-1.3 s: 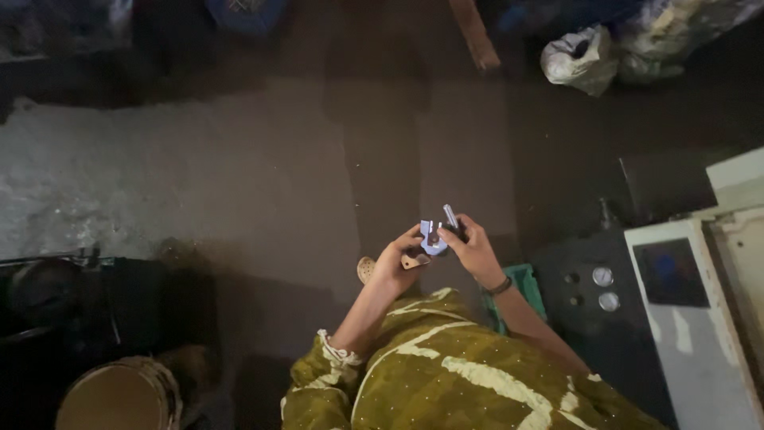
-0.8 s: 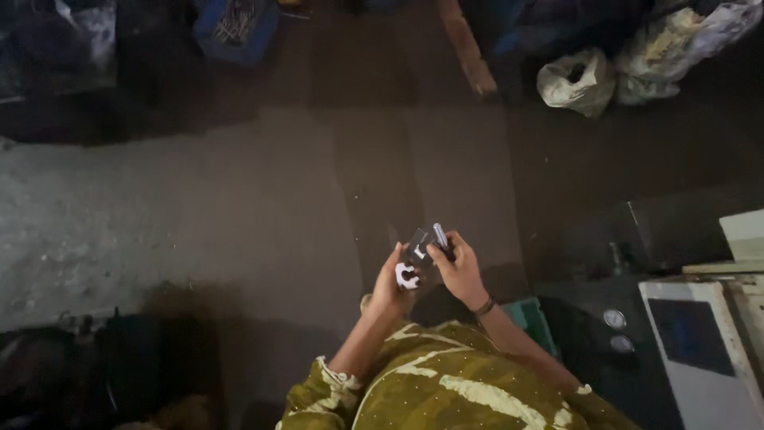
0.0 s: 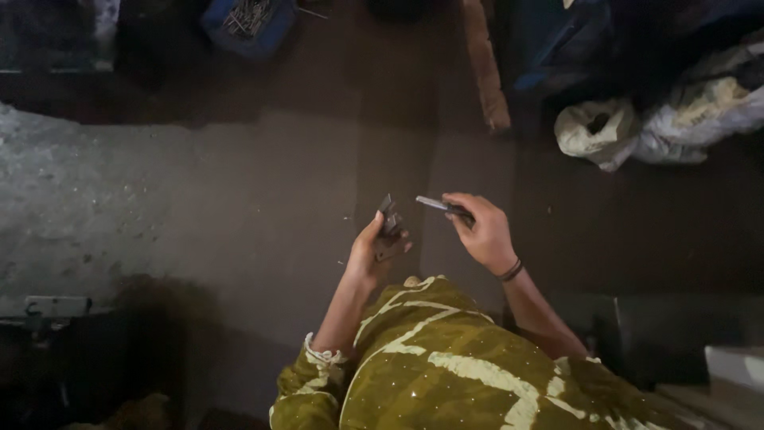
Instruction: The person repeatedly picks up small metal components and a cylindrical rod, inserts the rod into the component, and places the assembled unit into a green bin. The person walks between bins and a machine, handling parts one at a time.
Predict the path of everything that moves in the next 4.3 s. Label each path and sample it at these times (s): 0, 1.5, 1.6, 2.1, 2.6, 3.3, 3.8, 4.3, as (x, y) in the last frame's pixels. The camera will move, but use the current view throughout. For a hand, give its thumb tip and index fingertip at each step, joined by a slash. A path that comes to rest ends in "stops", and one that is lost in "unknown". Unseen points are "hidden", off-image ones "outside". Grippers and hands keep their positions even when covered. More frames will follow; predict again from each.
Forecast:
cylindrical metal rod: (439, 205) (366, 52) (360, 51) outside outside outside outside outside
dark metal snap gauges: (389, 226) (369, 75) (365, 73) (378, 6) outside outside outside outside
silver notched gauge plate: hidden hidden hidden (393, 19) outside hidden hidden hidden
left hand: (378, 214)/(395, 219) (358, 62)/(372, 66) (353, 60)/(366, 63) outside outside outside outside outside
right hand: (449, 218)/(447, 196) (376, 48)/(374, 54) (372, 48)/(370, 53) outside outside outside outside outside

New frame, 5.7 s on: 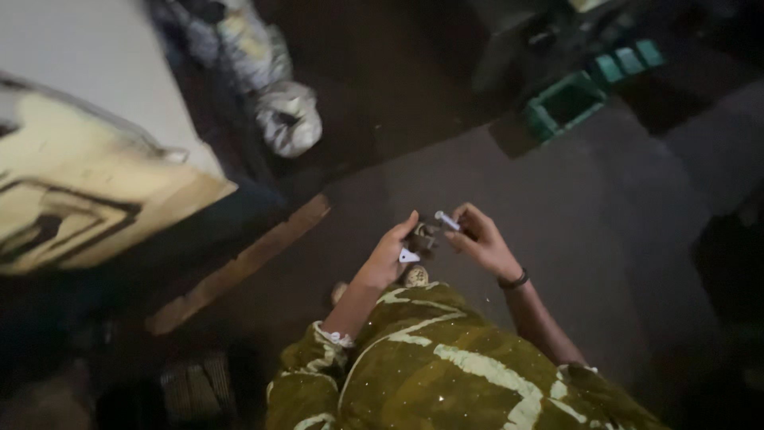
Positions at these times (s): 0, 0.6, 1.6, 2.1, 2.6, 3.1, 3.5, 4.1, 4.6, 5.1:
cylindrical metal rod: (449, 222) (542, 239) (669, 135) (713, 141) outside outside outside outside outside outside
dark metal snap gauges: (424, 235) (525, 219) (616, 113) (628, 113) (692, 94) outside outside outside outside outside
silver notched gauge plate: (409, 254) (502, 237) (624, 139) (665, 140) outside outside outside hidden hidden hidden
left hand: (412, 212)/(427, 228) (521, 200)/(535, 225) (609, 98)/(624, 116) (634, 90)/(636, 112) (697, 74)/(702, 92) outside outside outside outside outside
right hand: (448, 236)/(452, 227) (526, 246)/(534, 244) (636, 136)/(644, 141) (678, 138)/(688, 141) outside outside outside outside outside outside

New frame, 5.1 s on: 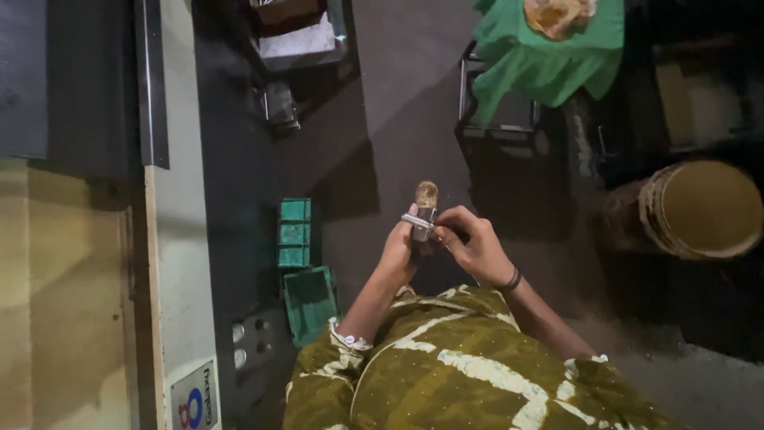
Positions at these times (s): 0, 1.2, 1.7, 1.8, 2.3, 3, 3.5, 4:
cylindrical metal rod: (419, 222) (429, 18) outside outside outside outside outside outside
dark metal snap gauges: (423, 228) (406, 44) outside outside outside outside outside outside
silver notched gauge plate: hidden (417, 47) outside outside outside hidden hidden hidden
left hand: (411, 206)/(430, 216) (394, 24)/(417, 39) outside outside outside outside outside outside
right hand: (438, 231)/(438, 222) (425, 30)/(425, 32) outside outside outside outside outside outside

